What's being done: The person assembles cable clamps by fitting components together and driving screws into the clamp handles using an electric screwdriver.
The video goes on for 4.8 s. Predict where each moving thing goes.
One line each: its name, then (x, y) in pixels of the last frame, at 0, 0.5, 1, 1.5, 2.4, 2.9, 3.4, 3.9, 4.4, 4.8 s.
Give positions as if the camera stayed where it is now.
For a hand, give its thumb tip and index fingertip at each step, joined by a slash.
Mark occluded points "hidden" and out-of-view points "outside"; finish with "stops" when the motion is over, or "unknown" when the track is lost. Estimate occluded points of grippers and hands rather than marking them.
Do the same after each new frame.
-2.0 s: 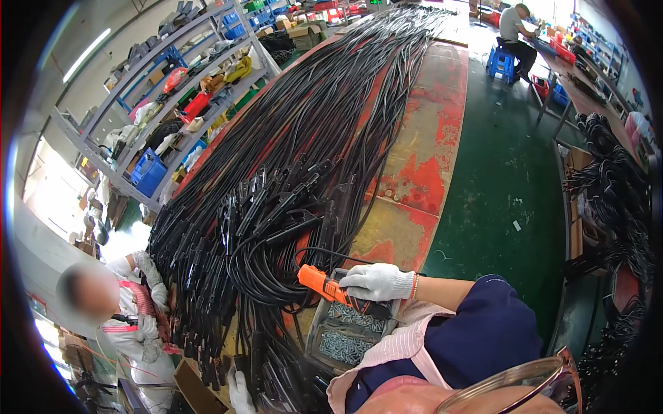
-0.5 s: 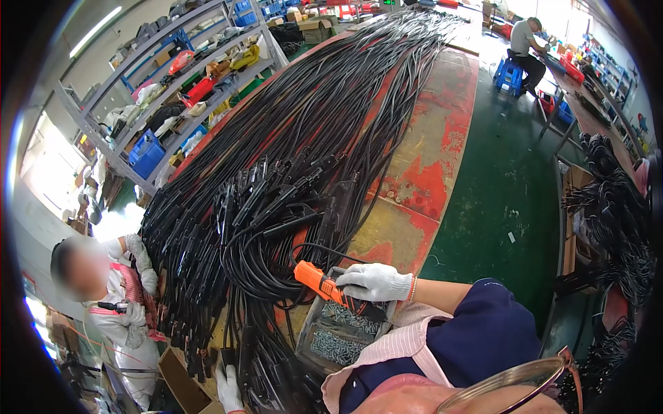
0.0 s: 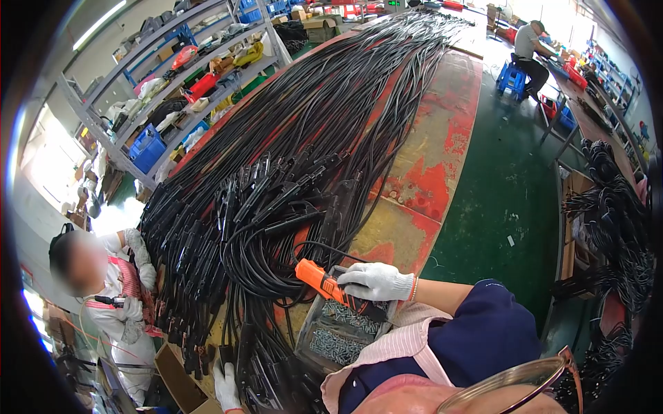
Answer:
black cable clamp with handle: hidden hidden hidden (202, 365) (200, 349) (206, 351) (208, 346) (204, 358) (225, 346) (257, 358)
left hand: (227, 365)/(218, 360) (229, 365)/(218, 359) (234, 366)/(223, 363) (233, 366)/(222, 365) (195, 354)/(191, 350) (188, 347)/(184, 343) (212, 366)/(202, 351) (200, 366)/(192, 358) (212, 359)/(201, 350) (228, 353)/(255, 353)
right hand: (351, 291)/(341, 282) (351, 291)/(341, 282) (349, 294)/(342, 284) (237, 322)/(221, 317) (227, 293)/(218, 284) (226, 306)/(220, 293) (225, 309)/(217, 297) (224, 311)/(214, 308) (239, 341)/(221, 329) (262, 350)/(233, 341)

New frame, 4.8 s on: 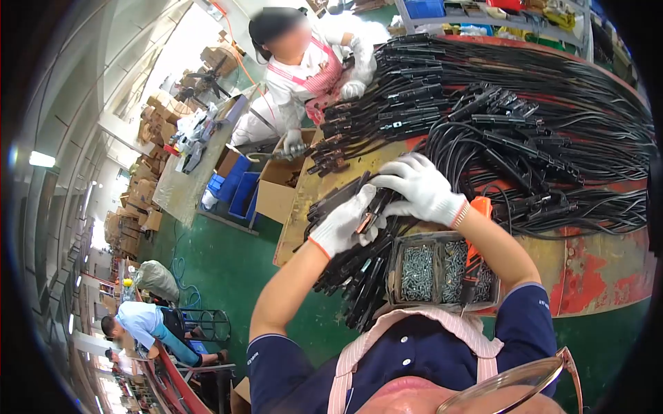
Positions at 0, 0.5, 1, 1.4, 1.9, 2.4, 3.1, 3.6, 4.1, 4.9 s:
orange electric screwdriver: (476, 243) (476, 243) (476, 243) (476, 243) (476, 243) (476, 243) (474, 249) (474, 253) (511, 232) (501, 240)
black cable clamp with handle: (375, 210) (417, 205) (417, 203) (411, 199) (426, 213) (408, 218) (409, 219) (409, 219) (411, 213) (406, 207)
left hand: (367, 183)/(382, 206) (405, 202)/(395, 189) (399, 195)/(392, 186) (395, 187)/(387, 171) (436, 235)/(434, 216) (419, 239)/(415, 232) (422, 236)/(415, 226) (422, 237)/(412, 224) (422, 236)/(414, 218) (417, 231)/(414, 222)
right hand: (390, 210)/(381, 181) (412, 152)/(415, 161) (407, 149)/(418, 162) (404, 146)/(407, 155) (427, 183)/(436, 163) (465, 248)/(491, 226) (460, 247)/(480, 212) (454, 253)/(472, 222) (486, 230)/(501, 211) (476, 242)/(496, 218)

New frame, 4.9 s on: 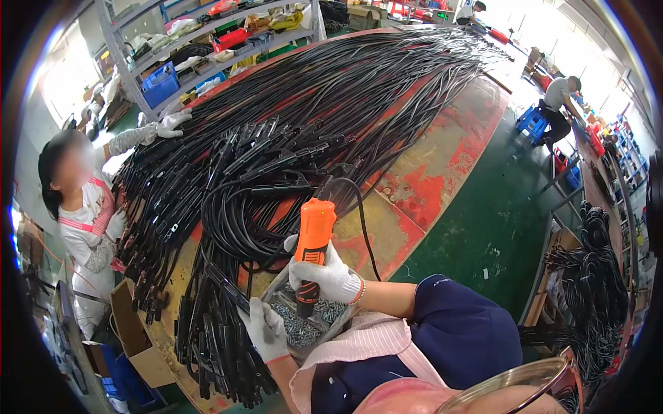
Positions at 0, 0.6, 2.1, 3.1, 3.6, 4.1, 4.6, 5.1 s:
orange electric screwdriver: (312, 248) (310, 247) (274, 264) (259, 293) (279, 268) (322, 226) (316, 224) (280, 227)
left hand: (252, 301)/(246, 296) (233, 307)/(256, 302) (226, 313)/(248, 299) (224, 312)/(251, 297) (229, 307)/(251, 295) (257, 297)/(250, 293) stops
right hand: (293, 270)/(293, 238) (292, 268)/(293, 236) (267, 259)/(261, 226) (243, 302)/(235, 278) (261, 279)/(246, 242) (300, 234)/(303, 206) (296, 229)/(299, 202) (268, 208)/(268, 197)

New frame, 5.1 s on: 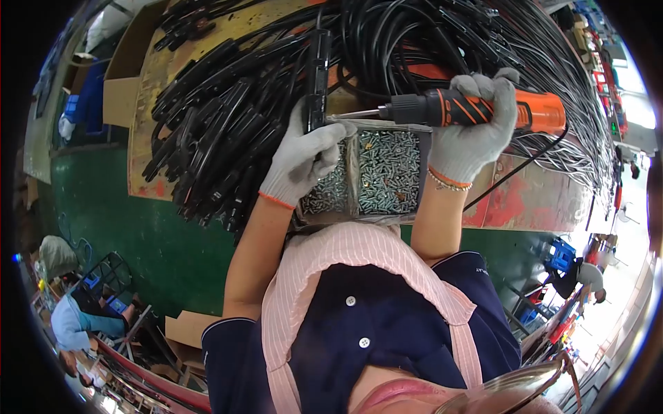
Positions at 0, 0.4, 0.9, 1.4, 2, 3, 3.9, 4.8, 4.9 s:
orange electric screwdriver: (482, 110) (465, 101) (487, 124) (463, 92) (517, 126) (386, 150) stops
black cable clamp with handle: (317, 85) (316, 84) (319, 84) (316, 85) (323, 82) (225, 31) (225, 31) hidden hidden
black cable clamp with handle: hidden hidden hidden hidden hidden (180, 25) outside (267, 65) (281, 66)
left hand: (342, 131)/(320, 101) (339, 130)/(316, 100) (342, 132)/(316, 101) (339, 133)/(320, 102) (349, 136)/(323, 102) (191, 47)/(199, 33) outside (275, 6)/(278, 34) (274, 9)/(292, 48)
right hand: (507, 88)/(512, 80) (472, 73)/(487, 66) (438, 97)/(492, 56) (374, 59)/(415, 16) (489, 99)/(519, 57) outside outside (299, 70)/(298, 14) (323, 61)/(326, 4)

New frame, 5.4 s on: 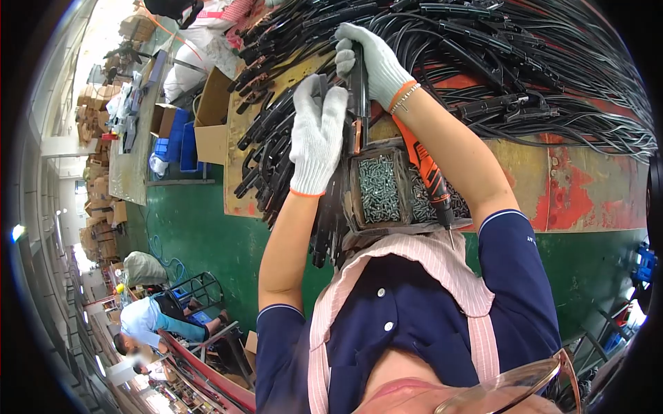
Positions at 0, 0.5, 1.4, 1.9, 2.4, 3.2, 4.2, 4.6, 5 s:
orange electric screwdriver: (426, 166) (426, 166) (426, 166) (439, 151) (433, 152) (463, 127) (395, 175) (442, 152) (485, 138)
black cable clamp with handle: (357, 101) (366, 101) (354, 115) (359, 122) (368, 127) (360, 126) (367, 126) (366, 121) (361, 119)
left hand: (341, 89)/(323, 80) (343, 89)/(325, 65) (371, 138)/(371, 127) (362, 148)/(365, 141) (374, 159)/(364, 140) (312, 143)/(361, 132) (316, 142)/(361, 133) (331, 137)/(362, 132) (371, 149)/(364, 135)
right hand: (343, 26)/(341, 35) (349, 30)/(351, 38) (381, 100)/(388, 74) (422, 163)/(429, 132) (402, 152)/(439, 96) (474, 97)/(478, 84) (364, 173)/(359, 135) (421, 144)/(459, 79) (453, 131)/(504, 88)

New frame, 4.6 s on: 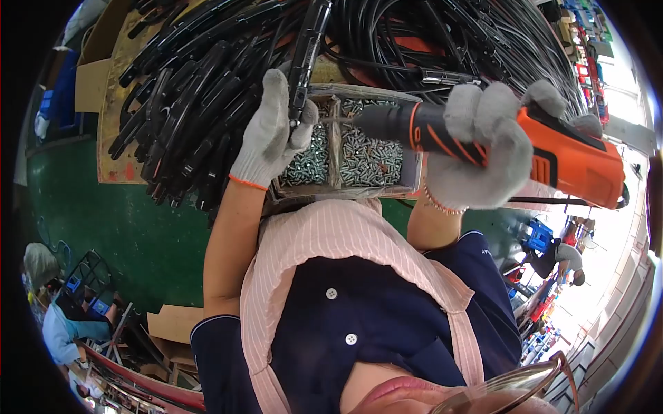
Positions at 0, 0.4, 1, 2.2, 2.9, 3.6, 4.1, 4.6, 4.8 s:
orange electric screwdriver: (502, 143) (481, 122) (496, 140) (476, 86) (466, 66) (539, 128) (375, 114) stops
black cable clamp with handle: (308, 57) (293, 56) (285, 59) (302, 56) (318, 53) (324, 53) (216, 22) stops
black cable clamp with handle: hidden hidden hidden hidden hidden (147, 8) (147, 8) outside outside
left hand: (269, 68)/(302, 69) (318, 93)/(302, 73) (322, 98)/(299, 73) (317, 107)/(298, 67) (317, 106)/(294, 72) (324, 110)/(291, 68) (135, 3)/outside (163, 3)/outside unknown
right hand: (480, 123)/(552, 85) (450, 102)/(514, 83) (481, 116)/(531, 114) (465, 60)/(511, 31) (352, 25)/outside (559, 121)/(583, 81) (381, 41)/outside outside outside

